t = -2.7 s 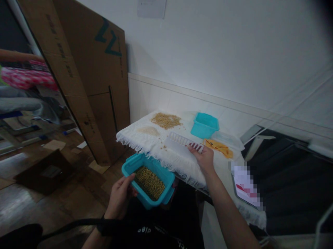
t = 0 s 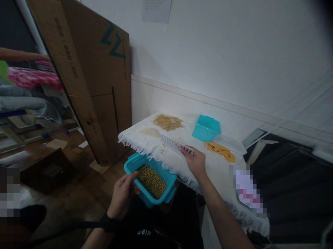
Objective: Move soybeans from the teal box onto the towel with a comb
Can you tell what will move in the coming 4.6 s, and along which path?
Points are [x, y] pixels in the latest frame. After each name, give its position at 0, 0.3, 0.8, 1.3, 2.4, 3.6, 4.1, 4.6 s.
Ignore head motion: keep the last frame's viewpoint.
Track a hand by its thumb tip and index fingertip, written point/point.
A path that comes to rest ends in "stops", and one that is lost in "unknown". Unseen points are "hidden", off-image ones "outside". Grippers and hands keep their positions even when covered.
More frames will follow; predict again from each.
white slotted plastic comb: [177, 146] [176, 152] [174, 160] [191, 148] [190, 152] [182, 150] stops
right hand: [181, 149]/[180, 147] [181, 155]/[179, 153] [179, 163]/[177, 161] [194, 151]/[195, 150] [193, 155]/[193, 154] [187, 154]/[188, 153] stops

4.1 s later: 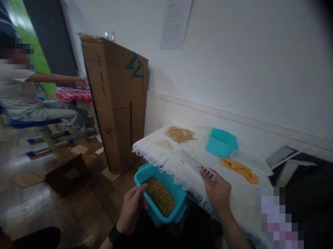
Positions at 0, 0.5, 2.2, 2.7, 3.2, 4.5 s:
teal plastic box with beans: [160, 194] [161, 192] [160, 189] [156, 188] stops
white slotted plastic comb: [197, 167] [196, 164] [186, 161] [194, 151] [191, 149] [190, 151]
right hand: [200, 170]/[201, 168] [202, 169]/[200, 167] [186, 163]/[185, 162] [200, 153]/[199, 153] [196, 150]/[195, 152] [195, 152]/[194, 153]

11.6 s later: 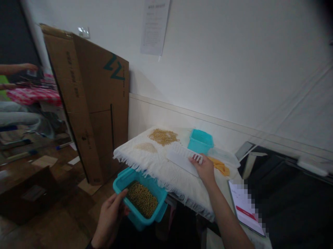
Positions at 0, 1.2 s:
white slotted plastic comb: [184, 158] [169, 175]
right hand: [190, 157]/[194, 161] [176, 176]/[177, 178]

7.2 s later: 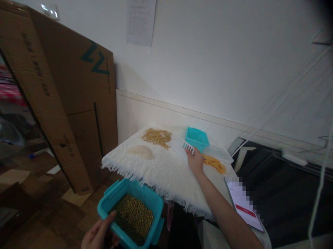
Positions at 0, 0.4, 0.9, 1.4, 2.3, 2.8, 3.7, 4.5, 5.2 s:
teal plastic box with beans: hidden [134, 219] [141, 225] [140, 224] [140, 224] [141, 225] [141, 224] [140, 224] [144, 224]
white slotted plastic comb: [181, 147] [182, 149] [184, 149] [183, 150] [184, 151] [180, 151] [180, 154] [183, 162] [183, 182]
right hand: [187, 147]/[187, 147] [189, 149]/[190, 150] [191, 151]/[190, 150] [190, 151]/[189, 151] [191, 151]/[190, 152] [187, 152]/[187, 152] [188, 154]/[185, 153] [190, 164]/[188, 162] [193, 185]/[186, 181]

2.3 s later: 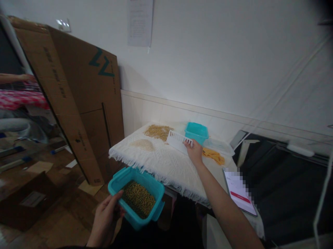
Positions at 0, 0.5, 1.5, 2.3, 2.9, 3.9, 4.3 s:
white slotted plastic comb: [180, 142] [176, 142] [176, 144] [177, 151] [175, 165] [181, 141] [181, 139]
right hand: [185, 141]/[186, 142] [182, 142]/[183, 143] [182, 143]/[181, 143] [183, 151]/[182, 150] [183, 168]/[177, 165] [186, 143]/[185, 142] [186, 139]/[186, 141]

